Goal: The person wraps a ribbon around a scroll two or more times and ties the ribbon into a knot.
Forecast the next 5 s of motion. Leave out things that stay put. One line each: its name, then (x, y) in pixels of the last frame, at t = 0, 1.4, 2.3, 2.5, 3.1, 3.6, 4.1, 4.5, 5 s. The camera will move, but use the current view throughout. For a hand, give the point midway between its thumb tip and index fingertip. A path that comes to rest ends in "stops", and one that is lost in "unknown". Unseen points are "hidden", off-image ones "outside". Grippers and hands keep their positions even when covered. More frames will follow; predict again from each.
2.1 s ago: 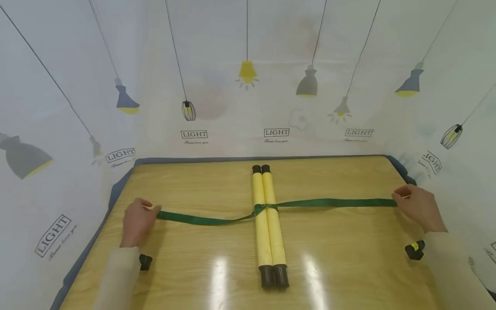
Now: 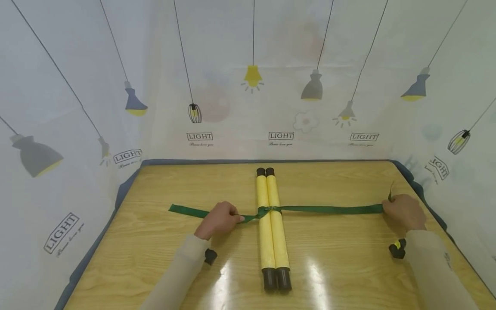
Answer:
left hand: (241, 219) (257, 204) (261, 198) stops
right hand: (382, 205) (337, 178) (310, 177) (305, 177) (288, 177) (272, 176) (268, 178) (269, 184) (264, 197)

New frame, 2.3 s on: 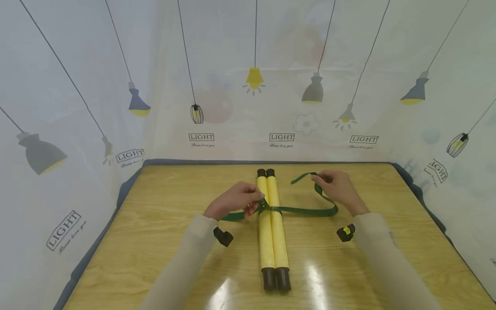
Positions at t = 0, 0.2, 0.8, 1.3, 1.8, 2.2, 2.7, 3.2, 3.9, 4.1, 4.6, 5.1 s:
left hand: (261, 198) (261, 197) (264, 195) (263, 196) (262, 195) (263, 194) (264, 196) (261, 192) (257, 188) (257, 190) (256, 195) (253, 193)
right hand: (310, 178) (305, 178) (288, 178) (272, 177) (269, 179) (269, 184) (264, 197) stops

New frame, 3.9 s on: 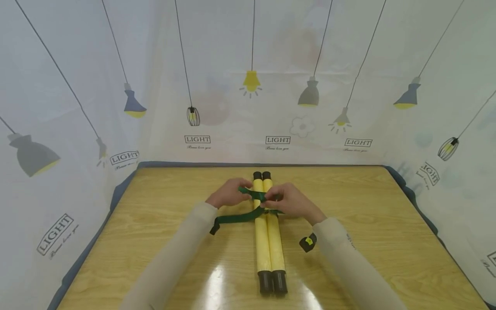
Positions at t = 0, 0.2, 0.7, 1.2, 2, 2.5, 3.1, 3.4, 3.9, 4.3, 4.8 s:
left hand: (253, 190) (254, 192) (252, 197) (249, 195) (248, 206) (257, 218) (282, 232) (275, 229) (262, 199) (263, 196) (261, 193)

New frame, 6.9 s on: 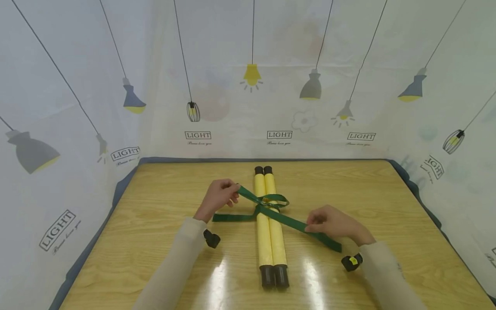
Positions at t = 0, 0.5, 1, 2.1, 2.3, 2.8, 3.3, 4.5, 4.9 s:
left hand: (241, 187) (239, 188) (239, 192) (269, 204) (268, 206) (267, 208) (266, 199) (267, 195) (259, 192)
right hand: (305, 227) (319, 230) (321, 226) (280, 196) (274, 196) (271, 198) (270, 196) (271, 194) (273, 194)

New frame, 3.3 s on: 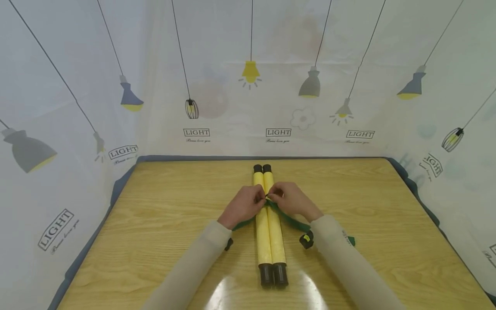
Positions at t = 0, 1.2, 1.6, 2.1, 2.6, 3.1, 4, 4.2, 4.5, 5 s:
left hand: (265, 198) (266, 194) (257, 191) (252, 198) (245, 191) (243, 191) (240, 196) stops
right hand: (268, 194) (270, 193) (272, 192) (275, 193) (285, 191) (294, 191) (305, 197) stops

